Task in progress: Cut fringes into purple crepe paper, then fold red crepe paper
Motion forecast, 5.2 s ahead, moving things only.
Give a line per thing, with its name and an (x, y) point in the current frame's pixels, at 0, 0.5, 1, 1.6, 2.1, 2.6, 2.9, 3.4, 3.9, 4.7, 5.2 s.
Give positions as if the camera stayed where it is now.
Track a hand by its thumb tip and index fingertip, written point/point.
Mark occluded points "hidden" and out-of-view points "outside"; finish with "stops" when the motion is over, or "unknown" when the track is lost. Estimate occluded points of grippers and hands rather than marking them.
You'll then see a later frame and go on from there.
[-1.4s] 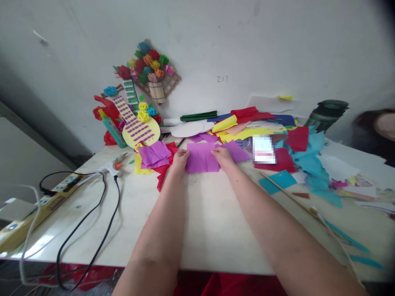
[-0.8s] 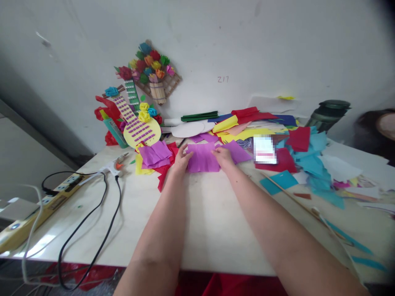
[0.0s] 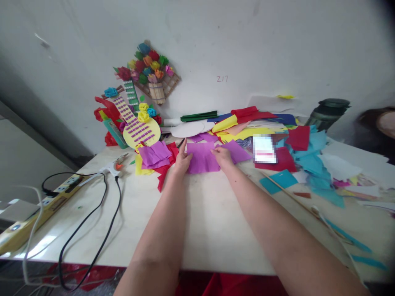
left hand: (194, 155)/(187, 140) (192, 154)/(195, 149) (190, 153)/(191, 145) (191, 154)/(184, 141) (189, 156)/(183, 142) stops

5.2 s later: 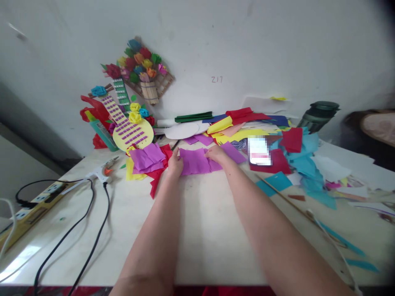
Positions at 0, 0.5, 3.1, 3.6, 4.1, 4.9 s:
purple crepe paper strip: (203, 162) (203, 161) (211, 156) (212, 156) (213, 155) (215, 155)
right hand: (205, 156)/(207, 157) (203, 155)/(205, 156) (185, 165)/(188, 154) (186, 165)/(188, 153) (187, 165)/(190, 152) (189, 167)/(190, 153)

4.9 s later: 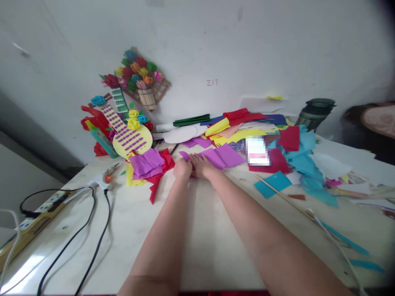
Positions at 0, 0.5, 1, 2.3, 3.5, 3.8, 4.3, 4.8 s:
purple crepe paper strip: (214, 157) (213, 158) (214, 157) (214, 156) (215, 156) (215, 155) (216, 155) (205, 164)
left hand: (190, 158)/(186, 162) (185, 162)/(182, 161) (186, 159)/(182, 160) (191, 160)/(185, 162) (191, 159)/(186, 161) (191, 159)/(186, 160) (192, 156)/(186, 157) (194, 158)/(188, 154)
right hand: (188, 171)/(189, 156) (186, 168)/(187, 157) (190, 166)/(190, 156) (189, 168)/(191, 155) (193, 170)/(193, 154) (196, 162)/(194, 152) (197, 153)/(197, 145) (201, 148)/(198, 138)

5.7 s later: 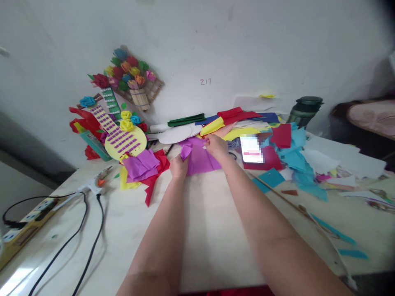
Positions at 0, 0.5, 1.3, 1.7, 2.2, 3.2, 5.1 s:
purple crepe paper strip: (202, 161) (203, 160) (202, 156) (191, 158) (187, 158) (185, 157) (192, 149)
left hand: (188, 155)/(184, 157) (186, 152)/(183, 159) (182, 151)/(179, 156) (178, 152)/(175, 155) (176, 153)/(173, 157) stops
right hand: (205, 142)/(204, 139) (219, 155)/(222, 148) (218, 146)/(221, 144) (204, 151)/(204, 150) (201, 160)/(201, 156) (201, 160)/(201, 157) unknown

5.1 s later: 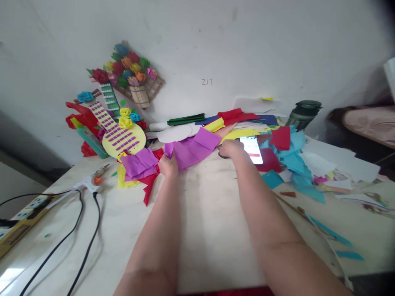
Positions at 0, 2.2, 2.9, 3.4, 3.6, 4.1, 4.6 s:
black-handled scissors: hidden (191, 164) (182, 168) stops

